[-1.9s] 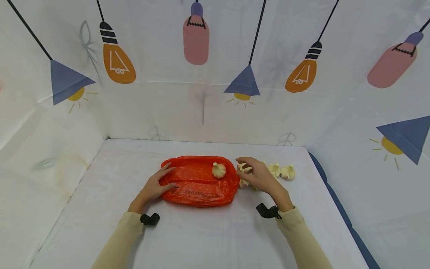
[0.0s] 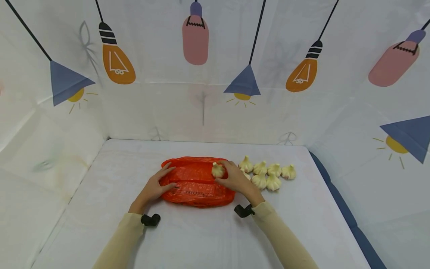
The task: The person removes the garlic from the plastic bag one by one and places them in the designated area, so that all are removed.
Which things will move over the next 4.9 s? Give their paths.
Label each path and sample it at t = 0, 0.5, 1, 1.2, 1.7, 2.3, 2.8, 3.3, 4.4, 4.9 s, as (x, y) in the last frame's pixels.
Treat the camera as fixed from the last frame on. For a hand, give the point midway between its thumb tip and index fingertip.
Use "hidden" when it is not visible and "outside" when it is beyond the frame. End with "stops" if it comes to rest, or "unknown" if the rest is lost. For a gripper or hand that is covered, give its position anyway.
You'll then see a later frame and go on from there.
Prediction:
white garlic bulb: (218, 170) (213, 171) (212, 171) (211, 171) (210, 171) (210, 170) (210, 168) (222, 166) (259, 171) (269, 173)
right hand: (216, 173) (212, 172) (209, 168) (209, 169) (209, 170) (208, 170) (209, 168) (222, 166) (259, 170) (271, 173)

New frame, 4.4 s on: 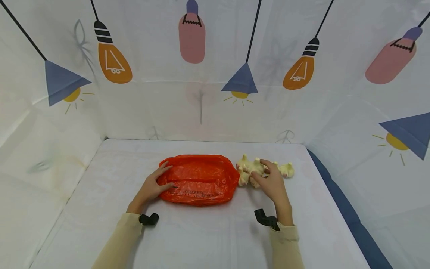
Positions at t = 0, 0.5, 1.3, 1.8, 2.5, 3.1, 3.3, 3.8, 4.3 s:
white garlic bulb: (257, 169) (267, 171) (278, 175) (282, 179) (284, 181) stops
right hand: (257, 168) (269, 171) (282, 175) (286, 179) (289, 181) stops

